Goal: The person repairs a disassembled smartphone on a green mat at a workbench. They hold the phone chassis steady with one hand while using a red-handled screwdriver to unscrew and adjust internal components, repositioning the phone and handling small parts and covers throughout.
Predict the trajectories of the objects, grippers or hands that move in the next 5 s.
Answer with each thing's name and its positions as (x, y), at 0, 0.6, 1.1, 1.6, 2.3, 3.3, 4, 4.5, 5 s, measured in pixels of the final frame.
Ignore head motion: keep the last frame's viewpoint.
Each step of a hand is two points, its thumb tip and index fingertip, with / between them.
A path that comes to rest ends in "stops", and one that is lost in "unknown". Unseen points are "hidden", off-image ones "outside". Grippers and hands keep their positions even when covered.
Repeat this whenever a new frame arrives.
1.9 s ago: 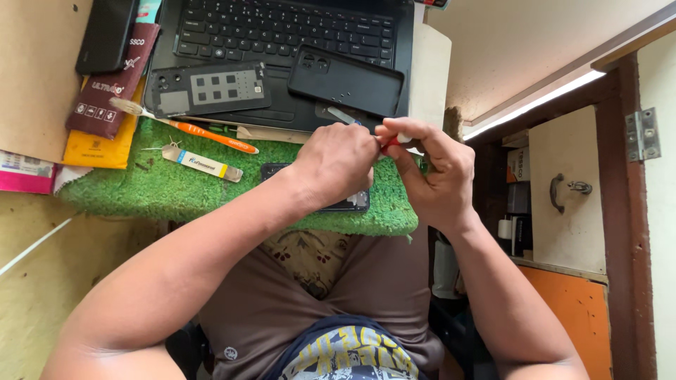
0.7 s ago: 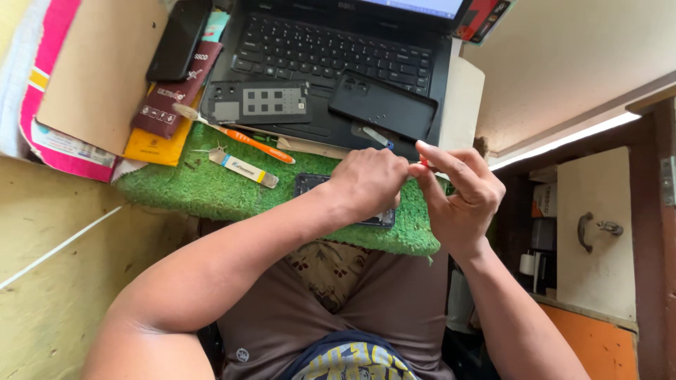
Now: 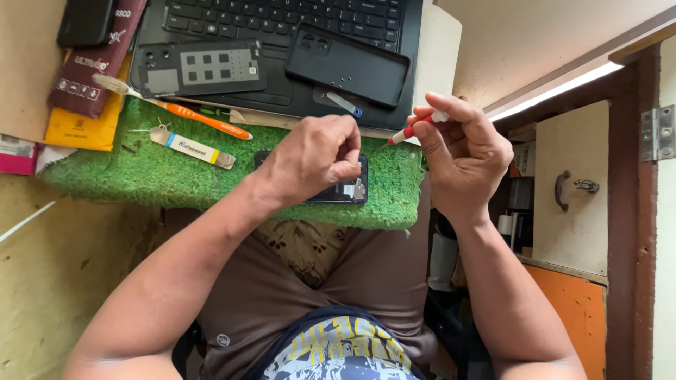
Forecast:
red-handled screwdriver: (410, 131) (399, 134) (396, 140) (394, 135) (416, 156) (382, 169) (402, 169) (406, 151) (395, 151)
left hand: (355, 162)/(345, 153) (343, 214)/(339, 159) (340, 214)/(337, 153) (338, 216)/(338, 153) (350, 152)/(345, 156) (345, 162)/(344, 151) (344, 157)/(342, 137) (330, 215)/(352, 173) (332, 213)/(361, 188)
right hand: (419, 126)/(429, 99) (396, 132)/(410, 105) (401, 136)/(395, 115) (380, 143)/(398, 102) (415, 166)/(388, 134) (344, 210)/(370, 150) (363, 208)/(377, 139) (394, 150)/(404, 126) (384, 154)/(397, 131)

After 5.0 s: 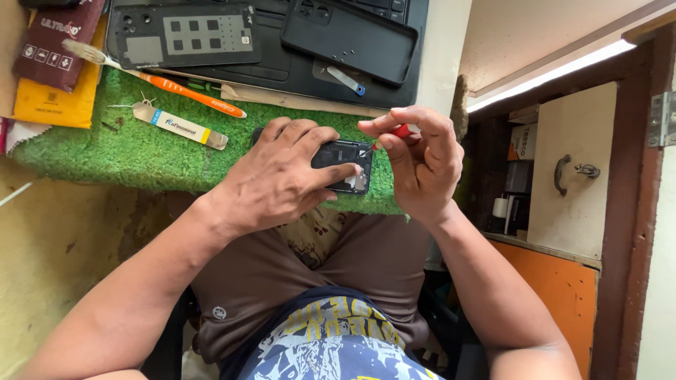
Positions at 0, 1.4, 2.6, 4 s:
red-handled screwdriver: (395, 133) (390, 134) (321, 244) hidden
left hand: (329, 197)/(360, 172) (335, 192)/(359, 167) (335, 195)/(359, 166) (340, 189)/(346, 139)
right hand: (385, 136)/(400, 112) (373, 135)/(378, 95) (382, 149)/(371, 140) (304, 253)/(295, 244)

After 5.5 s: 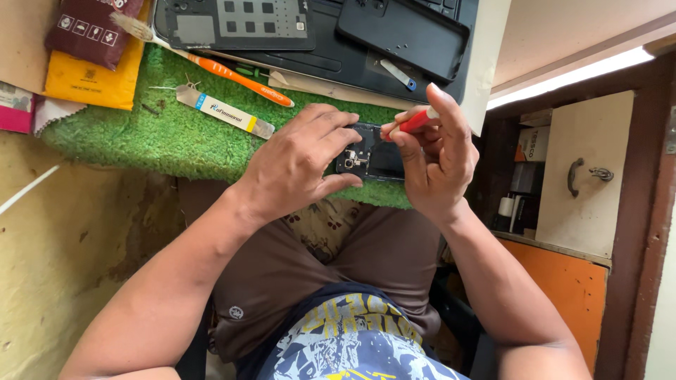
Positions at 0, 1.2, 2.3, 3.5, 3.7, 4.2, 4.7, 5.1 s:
red-handled screwdriver: (412, 122) (395, 142) (401, 130) (436, 112) (445, 103) (424, 103) (409, 105) (406, 109)
left hand: (355, 188)/(354, 135) (361, 166)/(360, 148) (360, 149)/(359, 144) (363, 94)/(356, 84) (378, 31)/(375, 25) (365, 52)/(358, 45) (357, 151)/(347, 129) (356, 154)/(347, 132)
right hand: (400, 131)/(434, 90) (398, 153)/(396, 118) (398, 132)/(406, 104) (457, 103)/(470, 82) (465, 93)/(479, 73) (437, 102)/(453, 71) (420, 101)/(432, 69) (407, 105)/(424, 80)

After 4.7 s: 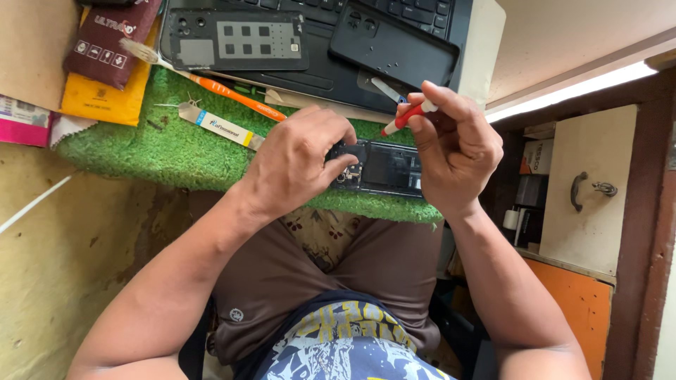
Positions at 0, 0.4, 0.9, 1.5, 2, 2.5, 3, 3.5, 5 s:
red-handled screwdriver: (404, 119) (400, 123) (375, 134) (386, 126) (389, 120) (389, 124) (389, 126) (423, 127) (386, 125)
left hand: (354, 163)/(344, 142) (354, 166)/(344, 145) (354, 163)/(352, 140) (360, 142)/(357, 135) (360, 141)/(356, 137) (359, 138)/(361, 132) (356, 143)/(354, 138) (355, 149)/(353, 136) (347, 178)/(328, 137)
right hand: (415, 116)/(425, 85) (402, 120)/(417, 95) (381, 133)/(372, 112) (374, 133)/(376, 99) (385, 126)/(390, 95) (387, 127)/(387, 98) (391, 133)/(393, 102) (439, 115)/(451, 93) (391, 121)/(398, 92)

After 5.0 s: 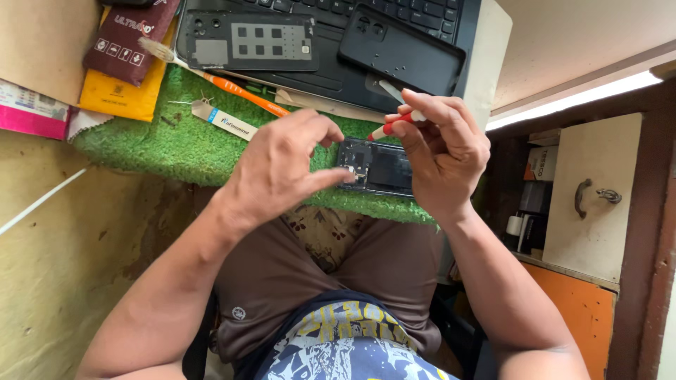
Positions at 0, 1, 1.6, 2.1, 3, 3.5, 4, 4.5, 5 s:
red-handled screwdriver: (392, 127) (385, 128) (372, 138) (365, 138) (363, 145) (364, 145) (367, 137) (371, 128) (405, 136)
left hand: (352, 179)/(335, 137) (356, 199)/(348, 137) (356, 196)/(350, 135) (355, 196)/(351, 135) (357, 195)/(350, 132) (350, 162)/(344, 148) (348, 165)/(343, 147) (344, 154)/(344, 138) (340, 164)/(333, 147)
right hand: (398, 123)/(405, 95) (377, 123)/(389, 95) (371, 137)/(361, 113) (366, 138)/(360, 107) (365, 156)/(359, 123) (354, 149)/(355, 120) (356, 141)/(362, 110) (366, 134)/(372, 105) (419, 131)/(420, 105)

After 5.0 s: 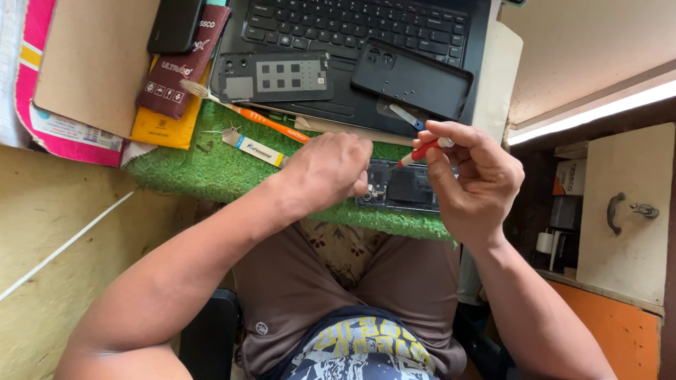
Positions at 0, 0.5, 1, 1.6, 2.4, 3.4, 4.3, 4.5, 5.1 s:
red-handled screwdriver: (418, 154) (433, 161) (410, 190) (418, 152) (394, 157) (368, 168) (369, 170) (370, 169) (375, 166)
left hand: (359, 182)/(352, 165) (355, 174)/(351, 160) (394, 82)/(394, 74) (381, 122)/(377, 111) (368, 208)/(367, 148) (360, 191)/(360, 167) (359, 182)/(366, 157) (360, 184)/(364, 163) (361, 179)/(367, 159)
right hand: (432, 149)/(432, 124) (444, 141)/(436, 119) (408, 166)/(395, 148) (430, 144)/(439, 115) (402, 153)/(405, 127) (374, 168)/(359, 146) (377, 174)/(360, 153) (367, 167)/(359, 144) (378, 167)/(370, 145)

